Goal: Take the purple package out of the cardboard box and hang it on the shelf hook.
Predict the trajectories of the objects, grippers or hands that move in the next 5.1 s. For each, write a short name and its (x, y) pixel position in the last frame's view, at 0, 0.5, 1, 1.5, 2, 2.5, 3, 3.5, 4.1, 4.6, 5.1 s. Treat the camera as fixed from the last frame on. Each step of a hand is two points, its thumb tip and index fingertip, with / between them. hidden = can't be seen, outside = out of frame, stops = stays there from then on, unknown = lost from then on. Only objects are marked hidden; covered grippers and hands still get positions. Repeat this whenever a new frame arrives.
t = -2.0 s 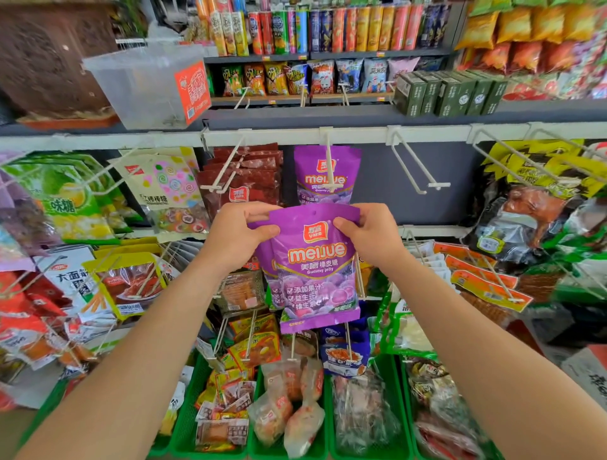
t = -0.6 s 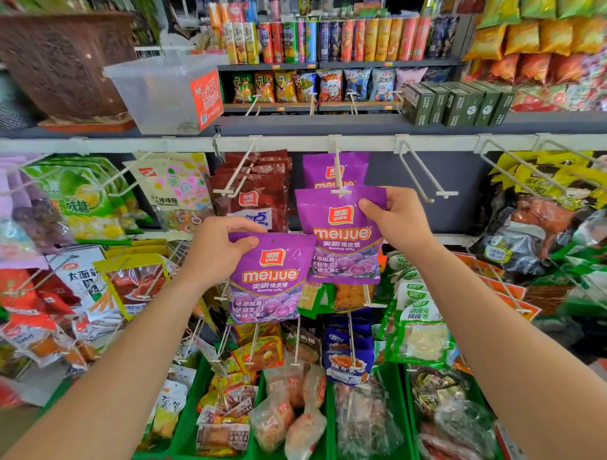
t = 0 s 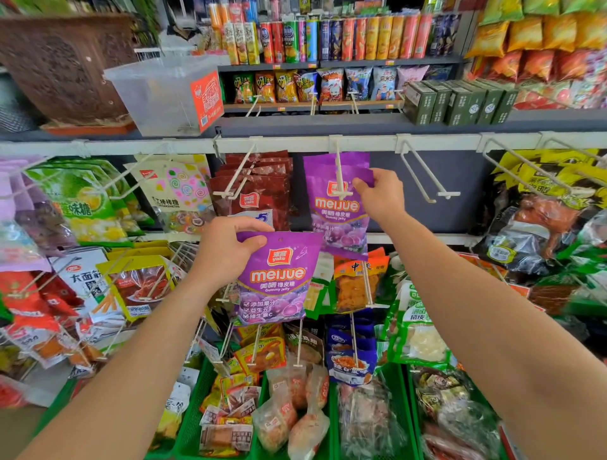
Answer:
purple Meijue gummy bag: (340, 211) (335, 189) (335, 189) (335, 189) (335, 189) hidden hidden hidden hidden hidden hidden
purple Meijue gummy bag: (277, 277) (285, 263) (319, 273) (333, 268) (345, 242) (341, 225) (336, 201) (336, 201) hidden hidden hidden
purple Meijue gummy bag: hidden hidden hidden (285, 275) (277, 275) (271, 279) (281, 282) (323, 275) (343, 231) (335, 211) (336, 210)
left hand: (265, 234)/(272, 228) (272, 222)/(278, 215) (296, 230)/(302, 216) (301, 235)/(303, 222) (272, 234)/(274, 230) (263, 234)/(264, 231) (274, 240)/(274, 237) (306, 232)/(307, 228) (286, 253)/(273, 232) (296, 247)/(284, 230) (292, 250)/(283, 233)
right hand: (355, 178)/(354, 181) (356, 212)/(363, 197) (330, 233)/(336, 224) (347, 227)/(349, 220) (357, 205)/(361, 200) (351, 192)/(352, 190) (363, 204)/(374, 203) (342, 234)/(343, 233) (363, 193)/(365, 196) (354, 174)/(360, 182) (353, 238)/(367, 228)

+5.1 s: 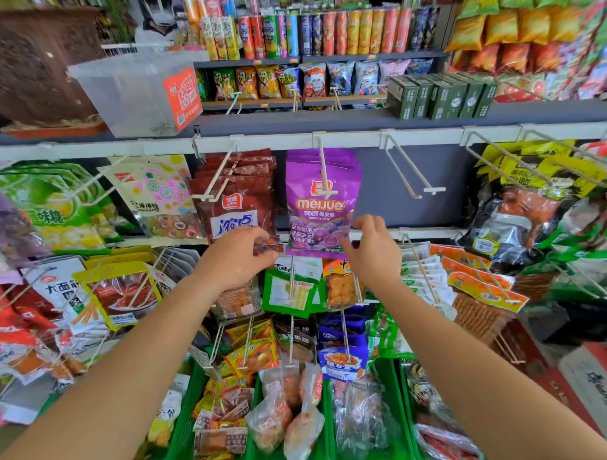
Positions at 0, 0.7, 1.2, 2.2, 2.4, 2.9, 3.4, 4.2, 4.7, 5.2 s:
left hand: (278, 252)/(269, 234) (251, 282)/(247, 262) (154, 377)/(142, 366) outside outside outside outside outside outside outside
right hand: (341, 237)/(354, 226) (316, 273)/(317, 245) (218, 329)/(217, 302) outside outside outside outside outside outside outside

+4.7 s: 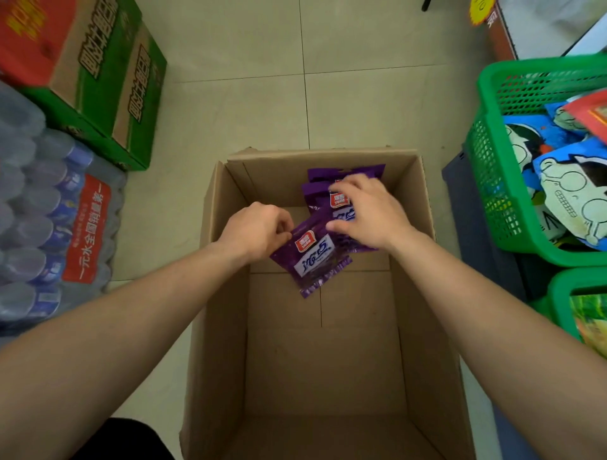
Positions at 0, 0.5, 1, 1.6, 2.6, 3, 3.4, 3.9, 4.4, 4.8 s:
purple grape candy bag with white label: (339, 209) (344, 216) (351, 228) (358, 225) (389, 225) hidden hidden hidden hidden hidden
purple grape candy bag with white label: (312, 254) (306, 253) (311, 249) (320, 254) (297, 248) hidden hidden hidden hidden hidden
left hand: (291, 233)/(291, 233) (282, 228)/(282, 227) (296, 222)/(296, 220) (320, 217)/(318, 211) (295, 219)/(294, 219) unknown
right hand: (328, 222)/(332, 190) (357, 206)/(362, 172) (352, 198)/(348, 197) (348, 213)/(348, 207) (405, 214)/(407, 206) unknown

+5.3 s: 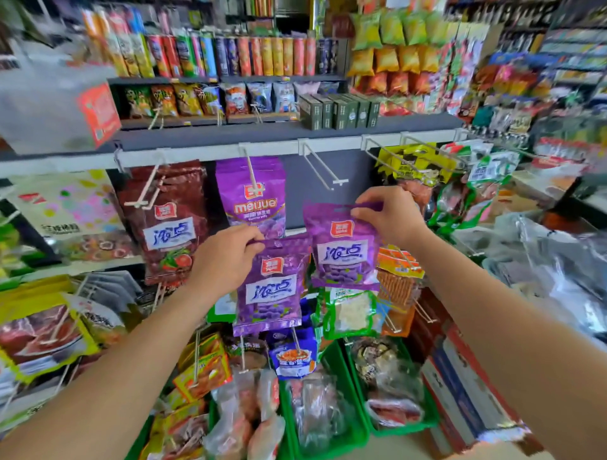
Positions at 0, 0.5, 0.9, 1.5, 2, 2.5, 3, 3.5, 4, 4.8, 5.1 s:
purple grape candy bag with white label: (342, 247) (339, 216) (336, 196) (329, 180) (329, 180) (329, 180) (329, 180) hidden hidden hidden hidden
purple grape candy bag with white label: (271, 286) (292, 262) (315, 251) (331, 242) (332, 247) (351, 240) (356, 223) (332, 192) (327, 187) (344, 172) (344, 172)
purple grape candy bag with white label: hidden hidden hidden hidden hidden (291, 264) (276, 267) (279, 271) (289, 262) (327, 243) (331, 227)
left hand: (261, 244)/(260, 243) (267, 231)/(266, 232) (276, 229)/(273, 228) (288, 221)/(286, 222) (301, 216)/(294, 222) (298, 234)/(293, 230) (271, 233)/(268, 233) (273, 235)/(272, 234) (285, 225)/(284, 224) (316, 208)/(312, 209) (289, 222)/(284, 221)
right hand: (355, 211)/(358, 212) (337, 189)/(342, 190) (323, 171)/(326, 172) (337, 176)/(341, 169) (320, 229)/(332, 214) (342, 215)/(345, 212) (345, 189)/(353, 191) (329, 165)/(331, 166) (332, 169)/(342, 160) (337, 203)/(336, 206) (342, 188)/(342, 191)

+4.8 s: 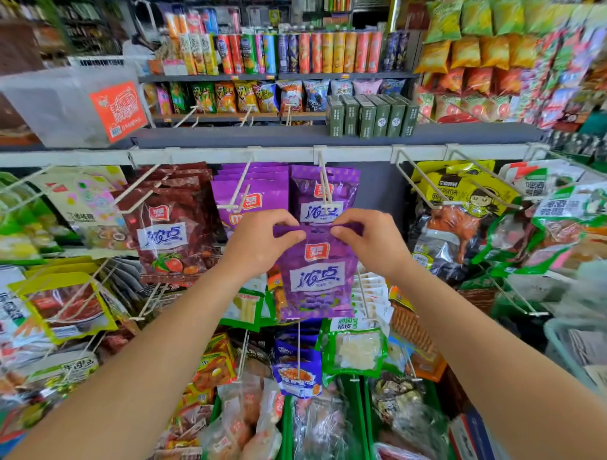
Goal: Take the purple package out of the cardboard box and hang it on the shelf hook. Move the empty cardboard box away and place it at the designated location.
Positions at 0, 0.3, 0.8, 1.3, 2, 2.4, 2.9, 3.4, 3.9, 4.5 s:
purple grape candy bag with white label: (318, 273) (326, 255) (326, 250) (321, 218) (320, 216) (320, 216) (320, 216) (320, 216) (320, 216) hidden
left hand: (305, 233)/(300, 233) (274, 243)/(270, 241) (271, 248)/(268, 245) (279, 247)/(277, 245) (272, 249)/(270, 243) (264, 259)/(260, 236) (270, 258)/(267, 221) (191, 281)/(191, 254) (32, 380)/(12, 357) outside
right hand: (334, 229)/(333, 232) (342, 212)/(341, 216) (338, 203)/(340, 206) (337, 180)/(348, 173) (336, 242)/(345, 228) (321, 252)/(313, 219) (317, 263)/(314, 229) (231, 284)/(233, 253) (107, 337)/(114, 301) outside

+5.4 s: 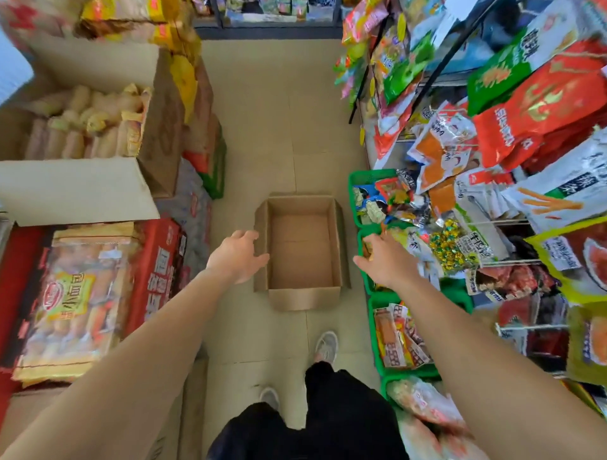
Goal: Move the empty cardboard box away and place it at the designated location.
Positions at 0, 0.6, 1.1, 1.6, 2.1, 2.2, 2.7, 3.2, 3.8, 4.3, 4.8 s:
open cardboard box: (302, 250) (302, 250) (302, 250) (302, 250) (297, 238) (297, 234) (293, 216) (311, 212) (332, 225) (373, 323) outside
left hand: (264, 252)/(255, 233) (271, 248)/(261, 237) (270, 250)/(261, 238) (271, 250)/(263, 239) (264, 240)/(256, 228) (261, 237)/(254, 224) (233, 209)/(229, 187) (236, 183)/(231, 154) (272, 153)/(282, 132) (346, 234)/(370, 215) outside/(484, 457)
right hand: (355, 254)/(367, 238) (325, 242)/(332, 235) (331, 246)/(340, 235) (331, 251)/(338, 238) (329, 240)/(335, 226) (330, 236)/(336, 222) (348, 211)/(359, 195) (391, 207)/(404, 183) (391, 264)/(425, 252) (405, 442)/outside outside

